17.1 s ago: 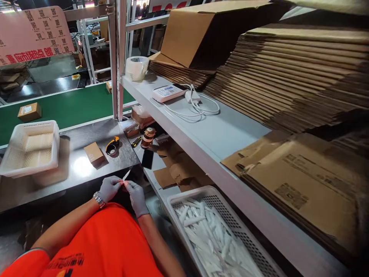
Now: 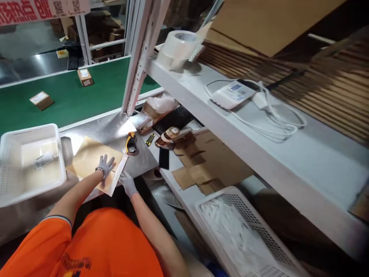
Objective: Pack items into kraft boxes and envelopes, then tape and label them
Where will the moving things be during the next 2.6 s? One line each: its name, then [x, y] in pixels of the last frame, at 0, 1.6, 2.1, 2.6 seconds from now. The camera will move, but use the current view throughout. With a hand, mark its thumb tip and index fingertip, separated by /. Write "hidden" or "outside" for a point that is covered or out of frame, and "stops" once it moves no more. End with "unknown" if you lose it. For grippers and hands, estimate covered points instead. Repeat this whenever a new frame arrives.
kraft padded envelope: [98, 164] [105, 164] stops
left hand: [101, 186]/[117, 166] [71, 168]/[71, 164] [49, 162]/[41, 164] [48, 160]/[47, 162]
right hand: [119, 174]/[118, 170] [120, 178]/[125, 170] [122, 186]/[129, 180] [121, 177]/[122, 173]

